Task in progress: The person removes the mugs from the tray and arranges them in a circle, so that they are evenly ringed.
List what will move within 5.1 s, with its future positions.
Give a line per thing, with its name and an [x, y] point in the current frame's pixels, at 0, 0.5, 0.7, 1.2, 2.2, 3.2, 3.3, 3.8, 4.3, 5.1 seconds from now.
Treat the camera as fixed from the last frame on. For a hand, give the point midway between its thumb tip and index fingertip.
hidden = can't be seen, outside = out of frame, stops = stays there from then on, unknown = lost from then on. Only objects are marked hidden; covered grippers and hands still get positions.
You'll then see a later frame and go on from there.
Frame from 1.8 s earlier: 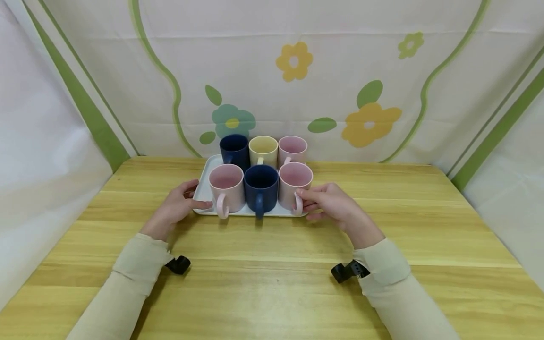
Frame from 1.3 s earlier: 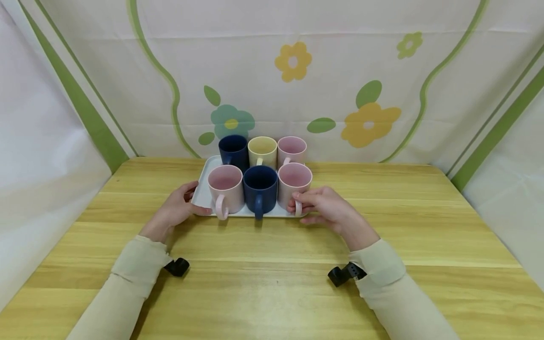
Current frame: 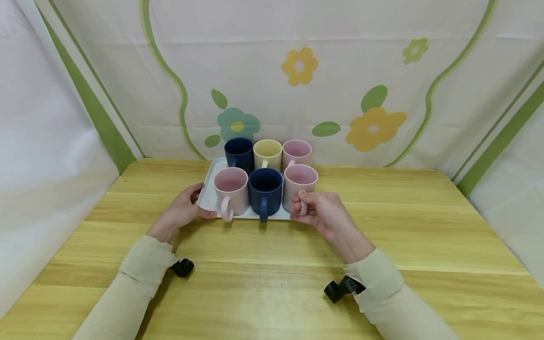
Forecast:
pink mug: [300, 187] [304, 177] [312, 172] [335, 160] [360, 164] [365, 171] stops
right hand: [296, 198] [303, 188] [311, 181] [335, 170] [364, 171] [369, 176] [369, 177] [368, 177] [369, 173] [377, 169]

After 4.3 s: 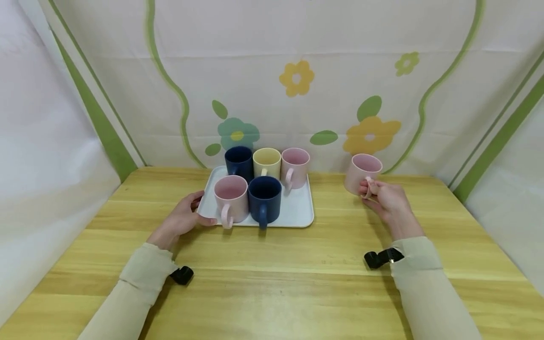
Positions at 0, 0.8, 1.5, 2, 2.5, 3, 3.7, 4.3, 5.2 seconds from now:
dark blue mug: [264, 199] [264, 199] [264, 199] [264, 199] [264, 199] [264, 198] [269, 200] [274, 199] [294, 187]
right hand: [365, 180] [373, 176] [332, 175] [293, 195] [271, 213] [263, 220] [272, 216] [286, 209] [305, 197]

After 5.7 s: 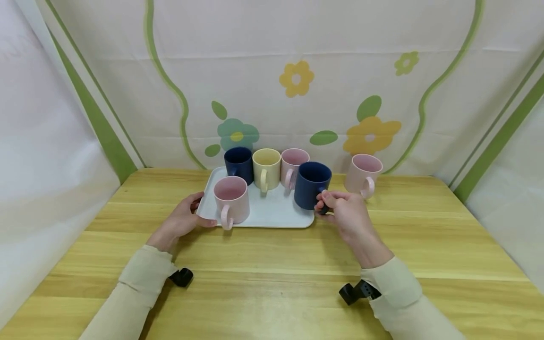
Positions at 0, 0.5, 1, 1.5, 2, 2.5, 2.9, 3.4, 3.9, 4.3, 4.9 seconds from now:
dark blue mug: [312, 185] [331, 187] [340, 186] [337, 184] [338, 180] stops
right hand: [320, 195] [336, 191] [338, 194] [328, 192] [330, 188] [333, 189] [335, 187] [291, 190] [248, 208] [229, 217] [219, 219]

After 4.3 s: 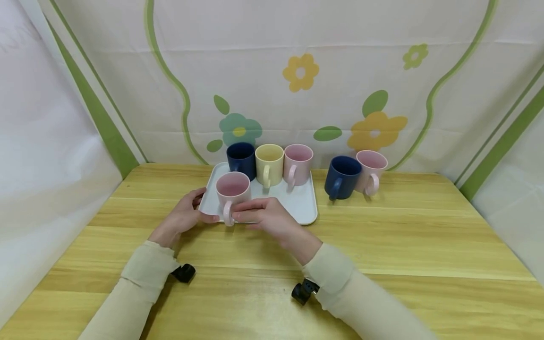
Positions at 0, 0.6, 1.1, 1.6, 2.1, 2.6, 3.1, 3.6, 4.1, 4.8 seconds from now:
pink mug: [234, 195] [233, 194] [240, 195] [251, 196] [268, 195] [303, 188] [341, 185] [381, 183] [408, 185] [406, 189]
right hand: [231, 214] [221, 216] [240, 208] [258, 203] [284, 202] [325, 199] [369, 198] [415, 197] [441, 199] [433, 198]

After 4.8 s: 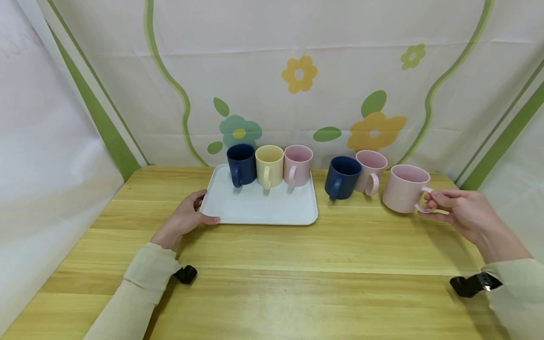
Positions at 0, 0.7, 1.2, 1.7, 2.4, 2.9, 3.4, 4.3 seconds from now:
right hand: [433, 197] [424, 192] [422, 187] unknown

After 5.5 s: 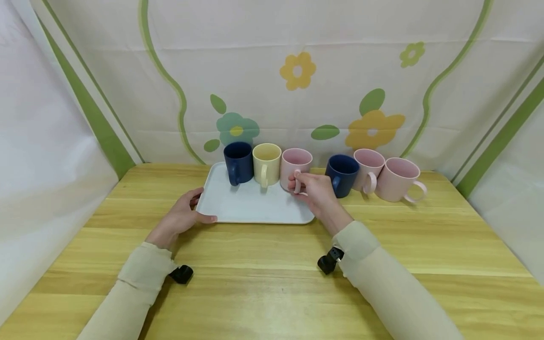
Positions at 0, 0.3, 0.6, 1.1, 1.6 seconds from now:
pink mug: [296, 169] [297, 169] [300, 168] [315, 172] [341, 178]
right hand: [292, 174] [295, 175] [299, 177] [317, 186] [346, 192]

